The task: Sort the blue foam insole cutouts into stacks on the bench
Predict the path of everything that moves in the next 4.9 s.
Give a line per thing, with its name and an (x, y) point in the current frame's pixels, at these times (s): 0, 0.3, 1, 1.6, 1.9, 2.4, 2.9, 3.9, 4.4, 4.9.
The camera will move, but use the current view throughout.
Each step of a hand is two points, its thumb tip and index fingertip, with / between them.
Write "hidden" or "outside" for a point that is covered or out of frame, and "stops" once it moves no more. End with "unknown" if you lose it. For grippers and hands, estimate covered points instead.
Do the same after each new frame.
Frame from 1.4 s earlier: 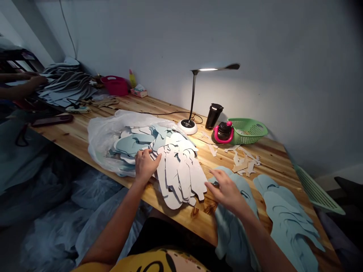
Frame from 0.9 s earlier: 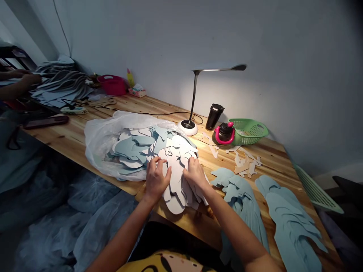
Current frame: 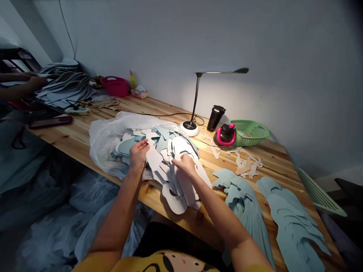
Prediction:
thin bunch of blue and white foam cutouts: (184, 178) (189, 173) (234, 195) (290, 222) (299, 236) (299, 236) (299, 236) (299, 236) (299, 236) hidden
bunch of blue and white foam cutouts: hidden hidden (189, 177) (189, 177) (189, 177) (191, 177) (197, 177) (210, 168) (256, 182) (305, 249)
left hand: (150, 146)/(147, 142) (160, 164)/(154, 156) (178, 171)/(174, 163) (176, 171)/(162, 159) stops
right hand: (175, 160)/(180, 161) (184, 158)/(183, 162) unknown

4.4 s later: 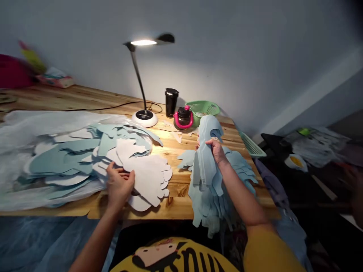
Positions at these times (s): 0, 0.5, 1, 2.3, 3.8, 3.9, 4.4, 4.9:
bunch of blue and white foam cutouts: (208, 155) (246, 189) (246, 186) stops
thick bunch of blue and white foam cutouts: (146, 175) (146, 175) (146, 175) (164, 163) (217, 174) (212, 173) (196, 179) (196, 180)
left hand: (133, 171)/(115, 161) (135, 172)/(116, 161) (135, 168)/(116, 160) (105, 158)/(106, 153) (208, 178)/(207, 169) (212, 175)/(211, 168) (192, 172)/(198, 170) (193, 172)/(197, 167)
right hand: (205, 140)/(199, 142) (237, 172)/(243, 170) (214, 165)/(215, 157) (156, 151)/(150, 154) (211, 174)/(212, 169) (206, 178)/(208, 167) (196, 181)/(195, 170) (189, 190)/(197, 167)

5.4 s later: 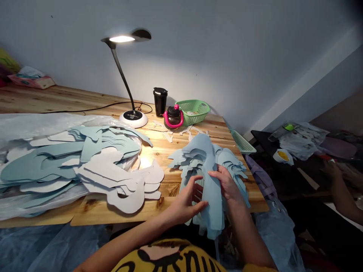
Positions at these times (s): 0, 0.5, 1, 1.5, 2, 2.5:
thick bunch of blue and white foam cutouts: (210, 181) (198, 188) (201, 190) (193, 195) (190, 179) (190, 146)
stack of blue foam cutouts: (196, 175) (196, 175) (191, 189) (188, 193) (192, 178) (193, 146)
left hand: (206, 202)/(203, 179) (190, 192)/(185, 180) (186, 179)/(185, 182) (198, 181)/(192, 178) (197, 169)/(198, 166) (194, 146)/(192, 143)
right hand: (209, 172)/(205, 165) (199, 171)/(207, 165) (203, 174)/(203, 173) (199, 177)/(200, 171) (202, 172)/(208, 164) (185, 150)/(181, 148)

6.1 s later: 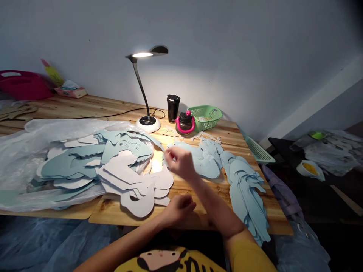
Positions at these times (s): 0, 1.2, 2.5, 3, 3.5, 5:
right hand: (166, 158)/(164, 158) (192, 141)/(192, 140) (204, 120)/(201, 122) unknown

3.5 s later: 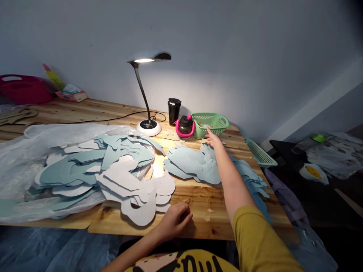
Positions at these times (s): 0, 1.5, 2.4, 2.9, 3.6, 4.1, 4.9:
small white strip: hidden (198, 179) (234, 204) (245, 208) (237, 196) (241, 177) hidden
left hand: (191, 215)/(186, 219) (191, 174)/(188, 174) (236, 190)/(229, 188) (245, 191)/(241, 190) (233, 189)/(231, 186) (177, 196)/(179, 195) (121, 193)/(122, 189)
right hand: (207, 127)/(206, 133) (206, 185)/(203, 181) (237, 227)/(236, 221) (248, 233)/(247, 229) (235, 212)/(232, 203) (239, 190)/(240, 183) (194, 140)/(195, 139)

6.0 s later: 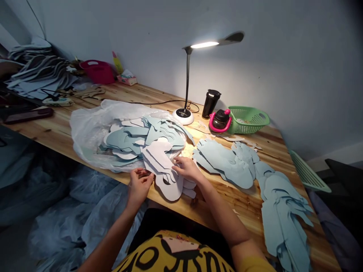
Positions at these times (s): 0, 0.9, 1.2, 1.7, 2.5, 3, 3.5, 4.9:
bunch of curved white-backed foam cutouts: (164, 170) (174, 174) (179, 170) (181, 171) (184, 168) (186, 166) (224, 156) (227, 160)
left hand: (154, 173)/(143, 170) (155, 178)/(166, 166) (173, 166)/(179, 166) (177, 183)/(190, 183) (187, 185)/(190, 173) (189, 176)/(187, 171) (175, 156)/(181, 144) (149, 158)/(151, 151)
right hand: (173, 167)/(172, 160) (197, 158)/(195, 155) (213, 165)/(209, 164) (207, 182)/(207, 173) (212, 170)/(212, 163) (213, 172)/(216, 160) (248, 171)/(249, 169) (172, 192)/(177, 167)

